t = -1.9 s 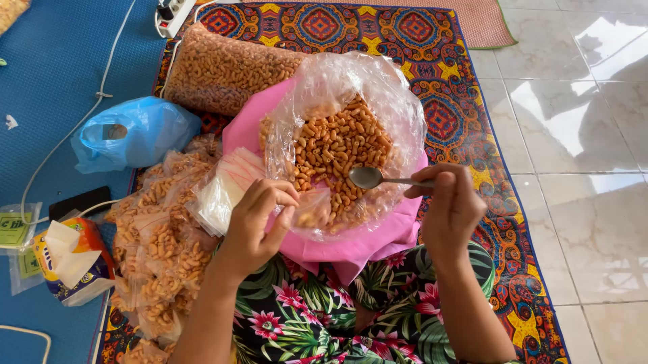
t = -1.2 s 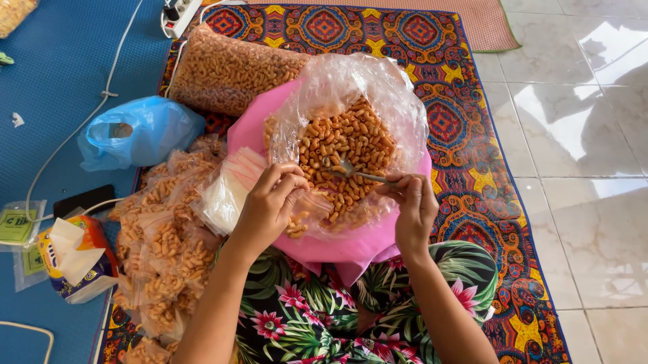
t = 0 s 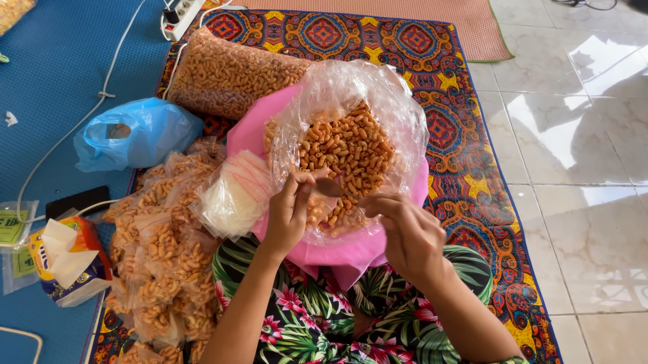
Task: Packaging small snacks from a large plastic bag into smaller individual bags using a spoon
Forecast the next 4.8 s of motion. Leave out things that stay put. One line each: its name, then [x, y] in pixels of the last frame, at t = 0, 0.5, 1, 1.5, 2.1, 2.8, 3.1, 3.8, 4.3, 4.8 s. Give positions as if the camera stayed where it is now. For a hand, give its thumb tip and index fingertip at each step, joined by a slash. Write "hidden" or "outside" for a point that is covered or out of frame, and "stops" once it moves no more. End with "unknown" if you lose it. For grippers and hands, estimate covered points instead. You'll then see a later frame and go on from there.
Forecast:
metal spoon: [346, 196] [358, 196] [359, 188] [363, 204] [321, 200] [360, 210] [352, 196] [375, 186] [336, 199] [373, 181]
small clear zip bag: [318, 207] [314, 210] [308, 214] [310, 217] [305, 211] [299, 205] [303, 204] [307, 206] [310, 214] [306, 210]
left hand: [310, 184]/[317, 187] [305, 197]/[311, 201] [300, 198]/[307, 200] [304, 196]/[311, 197] [310, 204]/[300, 177] [315, 207]/[295, 177] [322, 208]/[297, 175] [328, 212]/[301, 174] [333, 217]/[309, 181] [323, 213]/[302, 178]
right hand: [382, 215]/[363, 211] [397, 201]/[382, 209] [421, 201]/[398, 203] [421, 200]/[395, 206] [359, 228]/[341, 222] [411, 197]/[393, 209] [401, 203]/[380, 209] [458, 182]/[428, 185] [388, 207]/[365, 204] [429, 182]/[407, 178]

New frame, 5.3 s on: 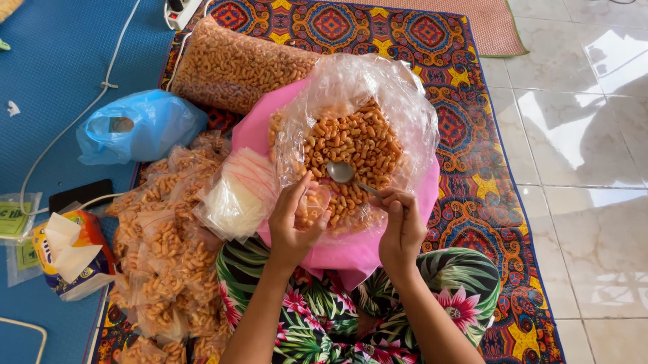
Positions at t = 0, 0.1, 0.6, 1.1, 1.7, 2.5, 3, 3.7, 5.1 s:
metal spoon: [361, 185] [371, 179] [366, 191] [358, 192] [355, 195] [352, 192] [368, 185] [364, 187] [377, 188]
left hand: [329, 211]/[309, 176] [329, 211]/[309, 177] [329, 210]/[310, 175] [332, 215]/[311, 178] [329, 213]/[311, 180] [325, 203]/[301, 170] [330, 209]/[296, 168] [329, 209]/[302, 171] [330, 212]/[301, 171]
right hand: [400, 201]/[384, 204] [407, 202]/[392, 201] [415, 203]/[396, 205] [420, 194]/[391, 193] [423, 200]/[390, 198] [402, 206]/[385, 208] [438, 184]/[413, 186] [424, 199]/[397, 192] [442, 205]/[420, 204]

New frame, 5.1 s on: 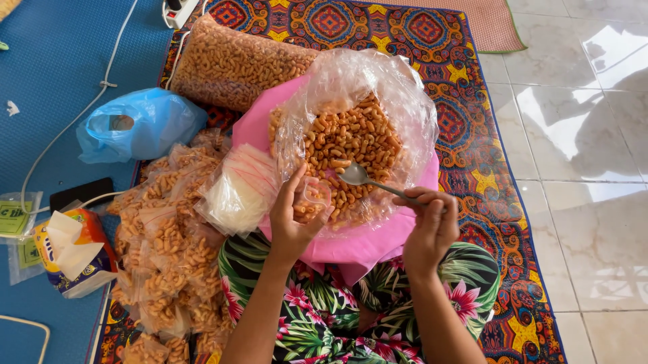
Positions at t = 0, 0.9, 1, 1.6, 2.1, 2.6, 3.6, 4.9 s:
metal spoon: [378, 184] [341, 203] [349, 199] hidden hidden hidden hidden [364, 270]
small clear zip bag: [312, 199] [317, 207] [317, 208] [350, 216] [368, 189] [366, 220] [333, 297] hidden
left hand: [331, 208]/[303, 167] [339, 211]/[314, 171] [337, 212]/[316, 176] [369, 224]/[352, 184] [354, 176]/[354, 141] [371, 205]/[378, 208] [334, 295]/[342, 289] [207, 196]/[194, 177]
right hand: [443, 200]/[421, 199] [382, 212]/[359, 200] [397, 214]/[367, 202] [365, 227]/[363, 224] [392, 188]/[389, 190] [391, 215]/[384, 219] [353, 292]/[350, 289] [368, 272]/[355, 270]

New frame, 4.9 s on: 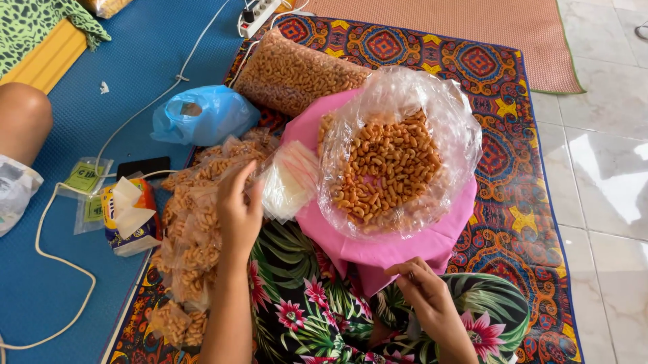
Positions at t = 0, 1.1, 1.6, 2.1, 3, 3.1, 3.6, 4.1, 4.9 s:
metal spoon: [396, 277] [380, 293] [385, 294] [386, 294] hidden hidden hidden hidden hidden
small clear zip bag: hidden [291, 184] [294, 193] [291, 199] [381, 270] [390, 263] [389, 262] [389, 270] [391, 283]
left hand: [262, 181]/[254, 163] [284, 171]/[284, 167] [296, 186]/[297, 180] [290, 193]/[287, 178] [370, 274]/[373, 264] [369, 259]/[376, 250] [372, 258]/[380, 241] [394, 268]/[390, 259] [382, 293]/[394, 286]
right hand: [400, 280]/[387, 276] [389, 290]/[376, 292] [401, 291]/[387, 292] [404, 291]/[390, 292] [412, 267]/[415, 270] [419, 262]/[422, 268] [417, 264]/[413, 267] [413, 267]/[405, 263] [411, 276]/[415, 275]

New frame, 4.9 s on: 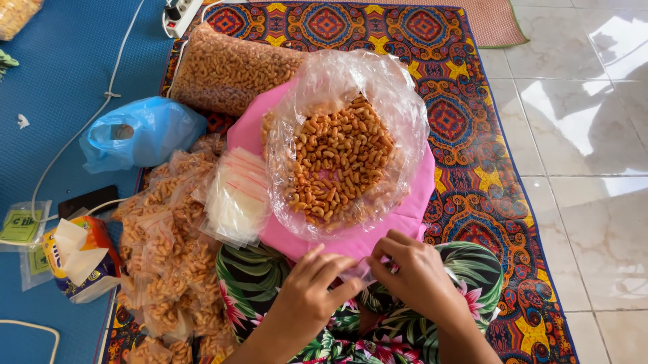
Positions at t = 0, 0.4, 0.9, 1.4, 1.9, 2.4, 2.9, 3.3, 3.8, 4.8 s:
metal spoon: hidden hidden hidden hidden [342, 117] [357, 143] [373, 171] [364, 188] [386, 177] [388, 198]
small clear zip bag: [355, 275] [352, 284] [353, 274] [320, 242] [303, 195] [304, 190] [308, 191] [313, 193] [314, 194] [306, 192]
left hand: [348, 287]/[358, 278] [359, 301]/[356, 268] [373, 289]/[359, 247] [340, 254]/[323, 219] [321, 195]/[296, 165] [325, 196]/[294, 162] [332, 197]/[297, 163] [336, 199]/[306, 164] [337, 203]/[309, 165] [322, 194]/[296, 163]
right hand: [374, 264]/[379, 262] [363, 271]/[366, 273] [364, 261]/[370, 270] [409, 235]/[389, 233] [360, 141]/[348, 137] [400, 172]/[382, 165] [405, 206]/[385, 202] [399, 195]/[381, 203] [459, 167]/[435, 173] [433, 191]/[419, 203]

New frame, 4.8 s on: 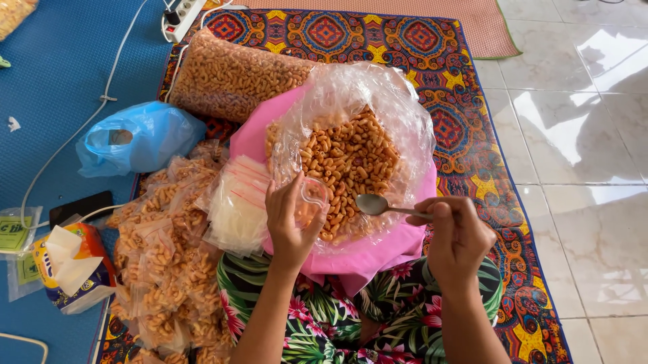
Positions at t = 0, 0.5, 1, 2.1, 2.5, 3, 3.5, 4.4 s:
metal spoon: [396, 209] [371, 208] [409, 189] [365, 192] [377, 185] [363, 201] [343, 208] [366, 197]
small clear zip bag: [311, 202] [312, 201] [329, 201] [307, 204] [307, 201] [320, 206] [326, 210] [305, 206]
left hand: [327, 204]/[302, 173] [330, 205]/[304, 173] [347, 209]/[326, 170] [327, 211]/[298, 175] [327, 210]/[297, 171] [340, 213]/[314, 172] [341, 215]/[320, 176] [325, 208]/[297, 176]
right hand: [442, 203]/[426, 214] [418, 216]/[399, 221] [503, 181]/[476, 186] [400, 201]/[387, 209] [433, 195]/[416, 198] [414, 206]/[394, 210] [384, 224]/[370, 219] [417, 206]/[397, 210]

